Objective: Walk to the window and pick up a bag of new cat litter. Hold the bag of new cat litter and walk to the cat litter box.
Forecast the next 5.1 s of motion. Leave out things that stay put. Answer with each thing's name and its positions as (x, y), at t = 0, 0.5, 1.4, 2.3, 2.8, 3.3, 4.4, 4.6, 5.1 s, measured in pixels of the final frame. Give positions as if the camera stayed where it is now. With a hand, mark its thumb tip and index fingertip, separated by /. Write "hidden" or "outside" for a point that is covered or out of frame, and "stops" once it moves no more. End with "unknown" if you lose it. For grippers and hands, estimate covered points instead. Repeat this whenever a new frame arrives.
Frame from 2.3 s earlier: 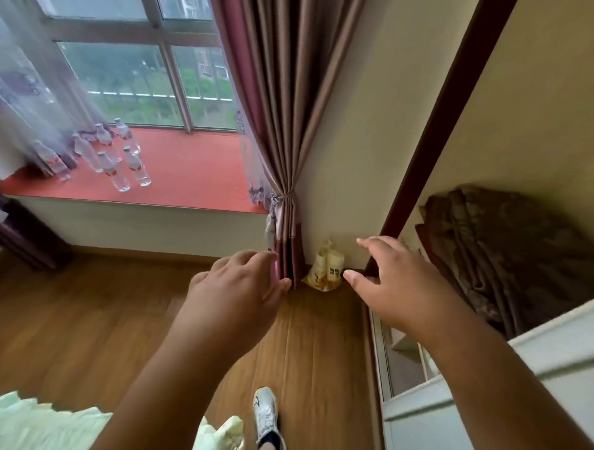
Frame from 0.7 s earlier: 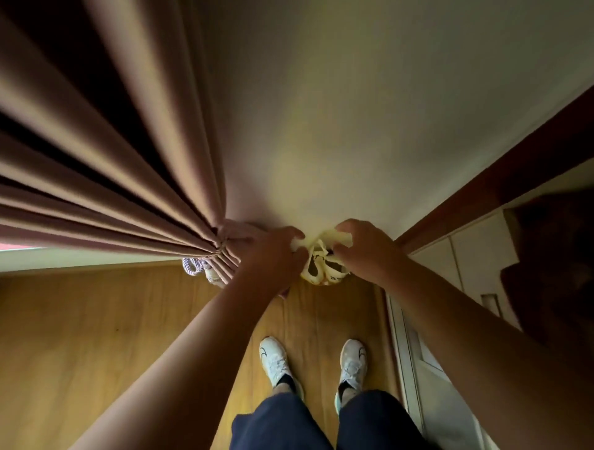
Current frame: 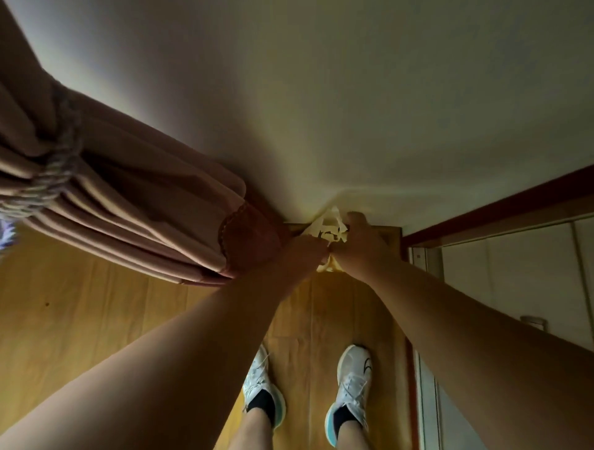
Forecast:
yellow and white cat litter bag: (329, 245) (319, 252) (502, 301) hidden hidden hidden hidden hidden hidden
right hand: (332, 252)/(347, 221) (326, 262)/(325, 249) unknown

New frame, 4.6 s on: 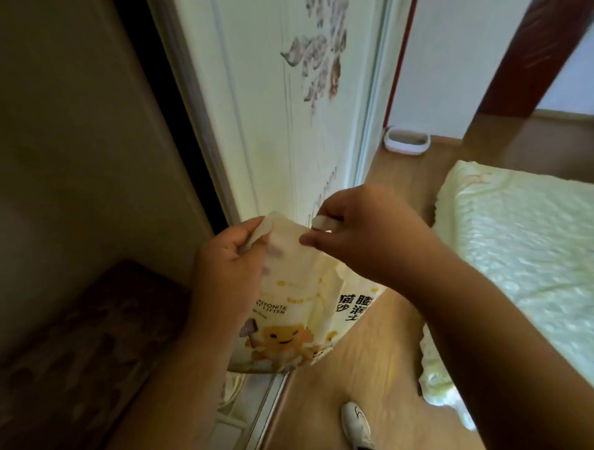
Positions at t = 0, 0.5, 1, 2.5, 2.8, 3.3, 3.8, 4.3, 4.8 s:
yellow and white cat litter bag: (297, 302) (433, 298) (495, 248) (468, 102) (472, 87) (455, 71) (457, 56) (463, 45) (455, 44)
left hand: (263, 224)/(274, 217) (409, 219)/(419, 217) (478, 180)/(484, 178) (458, 76)/(464, 74) (461, 67)/(467, 64) (454, 54)/(458, 51) (453, 41)/(458, 39) (455, 33)/(457, 32) (450, 33)/(454, 31)
right hand: (300, 232)/(316, 232) (454, 232)/(478, 246) (521, 191)/(533, 203) (478, 73)/(486, 78) (481, 63)/(488, 65) (467, 52)/(470, 56) (465, 39)/(473, 38) (468, 29)/(473, 31) (460, 29)/(465, 31)

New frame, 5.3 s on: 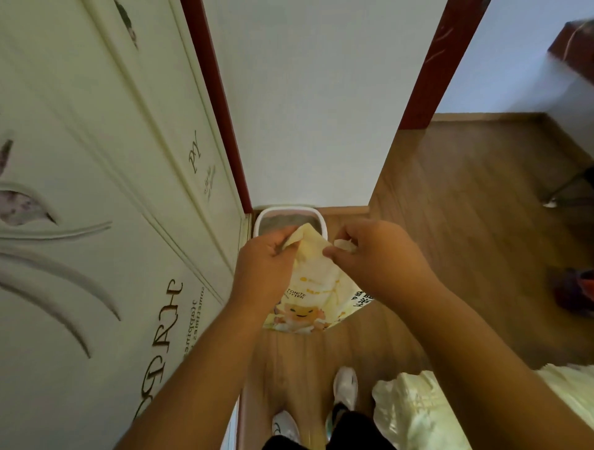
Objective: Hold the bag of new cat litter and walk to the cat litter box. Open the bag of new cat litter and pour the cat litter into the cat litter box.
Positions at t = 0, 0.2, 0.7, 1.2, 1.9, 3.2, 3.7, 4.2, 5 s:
yellow and white cat litter bag: (313, 286) (312, 241) (313, 194) (303, 209) (309, 251) (311, 249) (310, 250) (311, 255) (312, 257)
left hand: (296, 235)/(305, 223) (296, 199)/(307, 187) (292, 178)/(295, 170) (293, 199)/(295, 200) (302, 242)/(303, 243) (299, 232)/(300, 225) (298, 234)/(307, 228) (318, 246)/(314, 228) (321, 243)/(318, 245)
right hand: (326, 247)/(339, 254) (320, 207)/(334, 211) (316, 169)/(327, 169) (313, 196)/(315, 200) (316, 241)/(316, 244) (318, 235)/(319, 231) (322, 239)/(320, 235) (319, 238)/(317, 228) (317, 235)/(313, 230)

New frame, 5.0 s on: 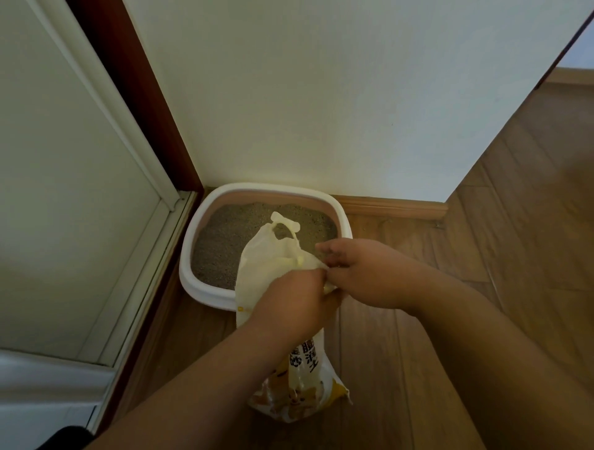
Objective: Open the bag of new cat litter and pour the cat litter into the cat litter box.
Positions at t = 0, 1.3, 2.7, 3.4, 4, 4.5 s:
yellow and white cat litter bag: (297, 343) (248, 255) (291, 234) (308, 249) (310, 251) (315, 251)
left hand: (337, 290)/(325, 296) (278, 136)/(238, 181) (247, 106)/(236, 151) (233, 158)/(241, 170) (222, 178)/(229, 190) (224, 188)/(230, 197)
right hand: (325, 266)/(313, 243) (311, 338)/(314, 281) (371, 264)/(371, 268) (400, 249)/(399, 258) (391, 244)/(396, 254) (393, 239)/(401, 248)

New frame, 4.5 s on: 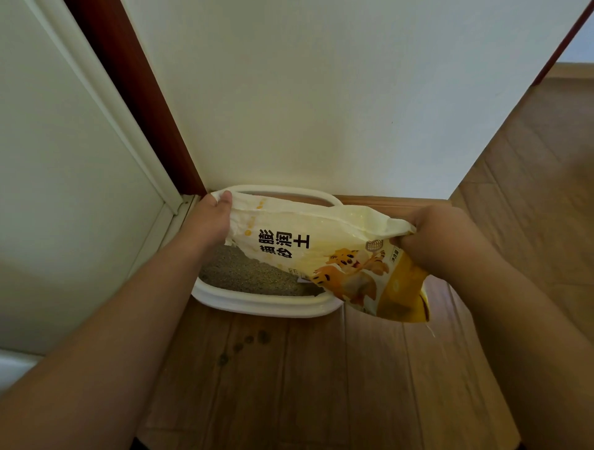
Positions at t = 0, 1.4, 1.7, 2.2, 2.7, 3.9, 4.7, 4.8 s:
yellow and white cat litter bag: (317, 249) (339, 250) (344, 251) (351, 253) (351, 250) (361, 245) (341, 259) (338, 263)
left hand: (226, 188)/(232, 197) (237, 204)/(238, 203) (244, 207)/(248, 207) (252, 210)/(249, 207) (253, 212)/(252, 212) (257, 210)/(256, 210) (241, 200)/(246, 199) (240, 198)/(244, 197)
right hand: (396, 234)/(404, 243) (411, 226)/(418, 221) (417, 223)/(424, 219) (427, 224)/(432, 220) (425, 217)/(429, 214) (435, 205)/(443, 201) (418, 227)/(422, 224) (415, 236)/(417, 239)

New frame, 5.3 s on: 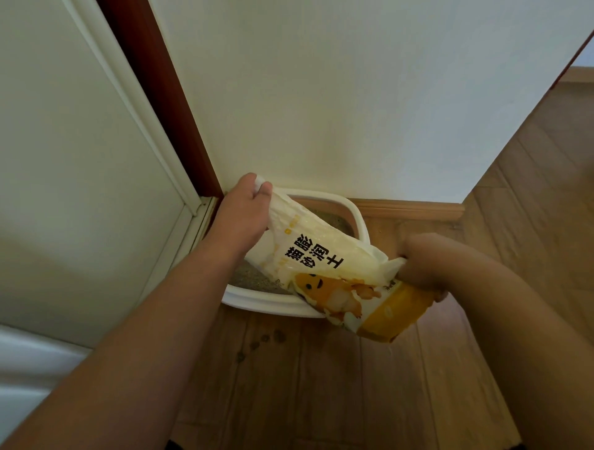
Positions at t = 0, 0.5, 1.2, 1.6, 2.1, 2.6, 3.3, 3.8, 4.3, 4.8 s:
yellow and white cat litter bag: (329, 267) (339, 273) (345, 292) (356, 290) (366, 281) (364, 276) (363, 283) (371, 282) (375, 289) (385, 293)
left hand: (268, 179)/(269, 192) (287, 182)/(282, 185) (333, 203)/(325, 210) (271, 240)/(279, 232) (286, 225)/(287, 236) (277, 220)/(279, 234) (300, 253)/(291, 242) (312, 236)/(298, 217) (349, 280)/(331, 250) (350, 282)/(357, 280)
right hand: (401, 271)/(400, 265) (395, 285)/(390, 269) (337, 221)/(346, 228) (367, 218)/(365, 224) (389, 208)/(397, 224) (428, 197)/(432, 216) (432, 219)/(417, 221) (441, 226)/(437, 223) (418, 243)/(416, 244) (434, 264)/(421, 262)

